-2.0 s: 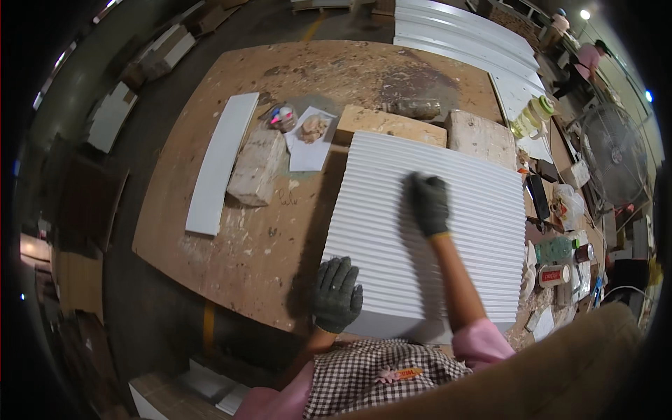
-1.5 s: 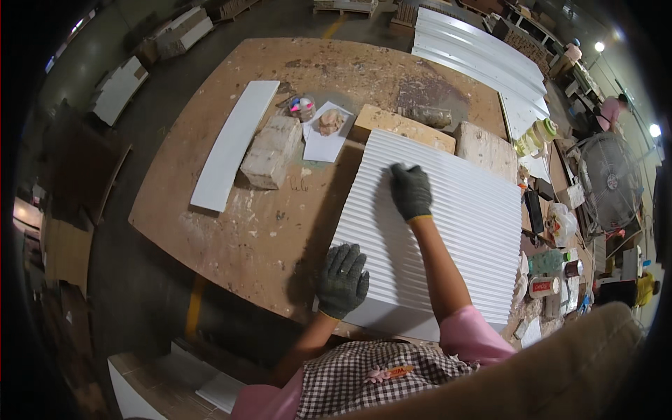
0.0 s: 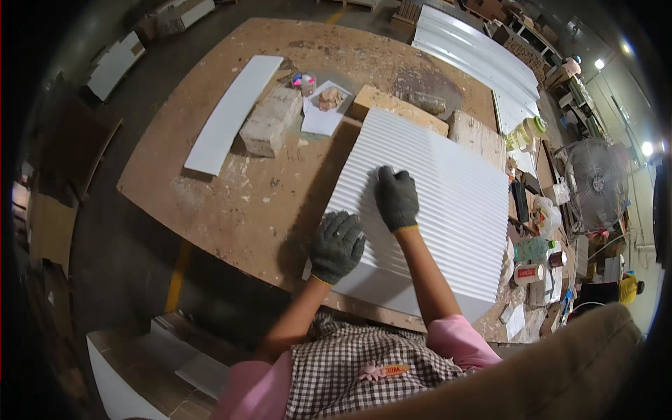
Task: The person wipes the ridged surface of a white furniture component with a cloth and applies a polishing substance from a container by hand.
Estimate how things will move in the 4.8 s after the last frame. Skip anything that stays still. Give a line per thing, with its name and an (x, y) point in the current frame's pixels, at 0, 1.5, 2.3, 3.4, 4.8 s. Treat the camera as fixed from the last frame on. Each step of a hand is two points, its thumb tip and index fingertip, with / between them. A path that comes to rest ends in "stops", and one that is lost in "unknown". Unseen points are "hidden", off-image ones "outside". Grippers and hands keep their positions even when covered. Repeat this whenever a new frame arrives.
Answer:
grey sanding sponge: (385, 172) (337, 172) (429, 236) (394, 201) hidden
white wiping cloth: (507, 262) (507, 262) (507, 262) (507, 262) (502, 245)
left hand: (358, 235)/(359, 222) (326, 229)/(317, 218) (322, 229)/(317, 215) (310, 223)/(312, 209) (286, 222)/(288, 213)
right hand: (377, 175)/(378, 171) (337, 180)/(338, 175) (427, 234)/(425, 235) (391, 207)/(394, 200) (490, 254)/(494, 246)

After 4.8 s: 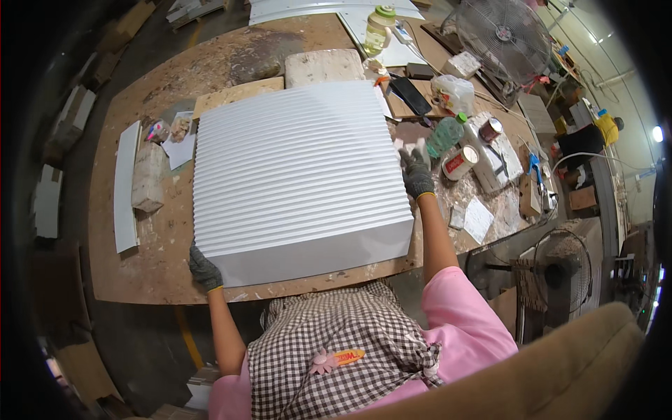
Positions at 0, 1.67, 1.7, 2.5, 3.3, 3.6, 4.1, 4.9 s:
white wiping cloth: (412, 150) (251, 112) (272, 102) (200, 163) (326, 177) (294, 211) (412, 130) (405, 151)
small white rectangular pad: (458, 217) (458, 217) (458, 217) (458, 217) (458, 217) (458, 217) (458, 217) (463, 200)
left hand: (193, 250)/(195, 240) (206, 260)/(208, 253) (206, 260)/(207, 253) (207, 251)/(210, 242) (212, 242)/(214, 231) (212, 243)/(211, 228) (209, 247)/(201, 238) (271, 208)/(255, 188)
right hand: (403, 165)/(405, 155) (256, 116)/(253, 106) (277, 108)/(276, 99) (198, 190)/(190, 175) (324, 185)/(324, 175) (304, 232)/(299, 217) (412, 141)/(425, 131) (457, 203)/(461, 193)

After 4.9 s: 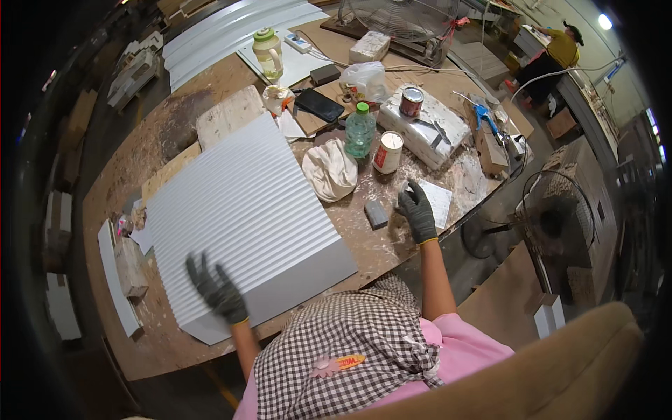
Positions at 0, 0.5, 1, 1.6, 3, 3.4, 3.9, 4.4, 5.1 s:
small white rectangular pad: (405, 190) (359, 196) (319, 198) (312, 201) (350, 151) (377, 152) (379, 151) (380, 154) (369, 148)
red and white paper cup: (387, 153) (387, 153) (386, 156) (373, 186) (366, 192) stops
left hand: (212, 271)/(193, 259) (365, 220)/(342, 190) (300, 205)/(325, 199) (299, 211)/(317, 205) (346, 169)/(346, 156) (365, 168)/(370, 158) (373, 163)/(377, 161) (373, 163)/(376, 162) (368, 160)/(368, 150)
right hand: (399, 197)/(404, 183) (373, 202)/(363, 178) (382, 141)/(394, 122) (373, 181)/(385, 161) (393, 167)/(396, 163) (395, 179)/(394, 174) (391, 168)/(389, 164) (390, 168)/(391, 165) (400, 161)/(401, 163)

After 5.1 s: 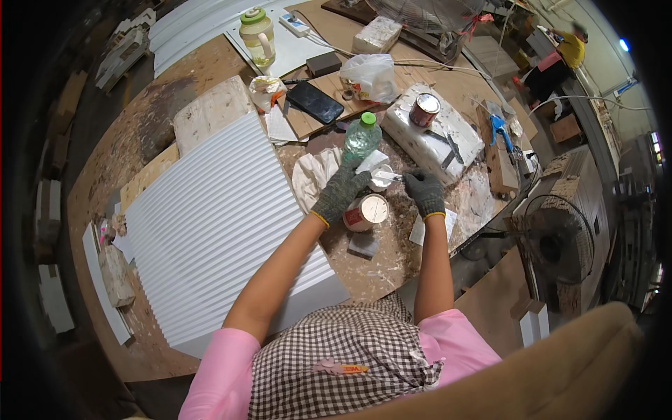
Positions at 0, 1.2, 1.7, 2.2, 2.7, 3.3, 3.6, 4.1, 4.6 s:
small white rectangular pad: (372, 163) (337, 189) (338, 191) (354, 169) (371, 168) (350, 168) (350, 171) (346, 175) (351, 181)
small white spatula: (388, 175) (363, 194) (360, 194) (381, 172) (390, 173) (400, 175) (376, 176) (382, 187) (376, 183)
left hand: (369, 175)/(369, 162) (343, 209)/(329, 179) (340, 214)/(327, 175) (356, 183)/(351, 165) (372, 181)/(372, 165) (354, 182)/(340, 155) (353, 188)/(339, 160) (351, 194)/(336, 162) (352, 199)/(341, 163)
right hand: (404, 174)/(404, 175) (392, 209)/(389, 201) (384, 198)/(381, 192) (391, 178)/(394, 174) (381, 178)/(386, 175) (414, 179)/(410, 181) (396, 187)/(395, 178) (398, 197)/(397, 187) (397, 182)/(394, 177)

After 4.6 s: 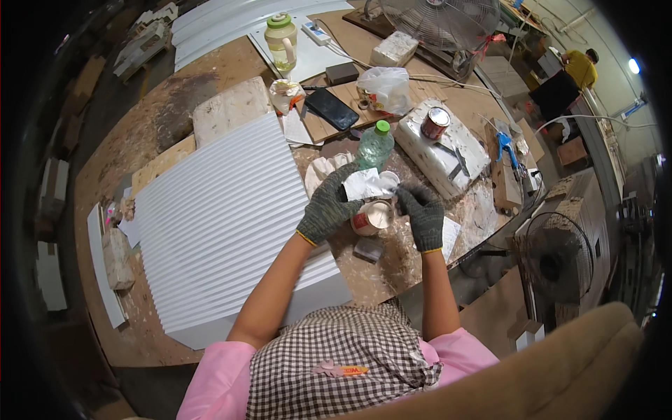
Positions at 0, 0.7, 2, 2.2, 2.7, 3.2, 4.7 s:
small white rectangular pad: (362, 185) (376, 173) (351, 182) (351, 184) (351, 187) (356, 176) (349, 185)
left hand: (362, 202)/(354, 167) (382, 189)/(379, 173) (357, 199)/(344, 171) (357, 203)/(347, 171) (355, 209)/(350, 171) (361, 191)/(350, 166) (358, 201)/(349, 176)
right hand: (405, 189)/(403, 185) (385, 199)/(390, 189) (404, 211)/(404, 201) (398, 214)/(400, 204) (400, 197)/(398, 193) (408, 184)/(410, 180) (402, 213)/(400, 206)

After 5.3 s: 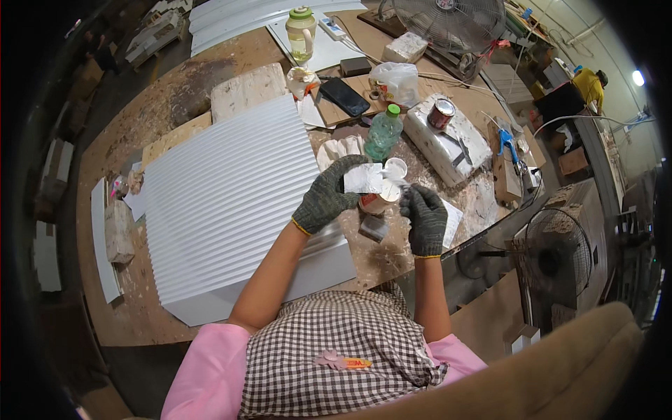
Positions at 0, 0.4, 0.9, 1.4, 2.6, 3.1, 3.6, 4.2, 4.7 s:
small white rectangular pad: (362, 178) (360, 184) (313, 190) (297, 205) (289, 211) (293, 207) (308, 214) hidden hidden
red and white paper cup: (379, 197) (379, 197) (379, 197) (379, 197) (379, 197) (419, 159) (405, 161) stops
small white spatula: (391, 182) (403, 174) (398, 161) hidden (405, 163) hidden hidden hidden hidden
left hand: (368, 200)/(363, 161) (361, 206)/(359, 165) (321, 211)/(309, 173) (304, 222)/(290, 190) (297, 226)/(285, 199) (302, 226)/(288, 196) (315, 235)/(300, 204) (364, 274)/(365, 249) (355, 290)/(354, 272)
right hand: (414, 194)/(413, 188) (417, 187)/(417, 184) (389, 168)/(399, 157) (404, 164)/(416, 152) (403, 173)/(425, 150) (421, 162)/(438, 138) (401, 161)/(412, 138) (431, 225)/(446, 212) (429, 206)/(436, 195)

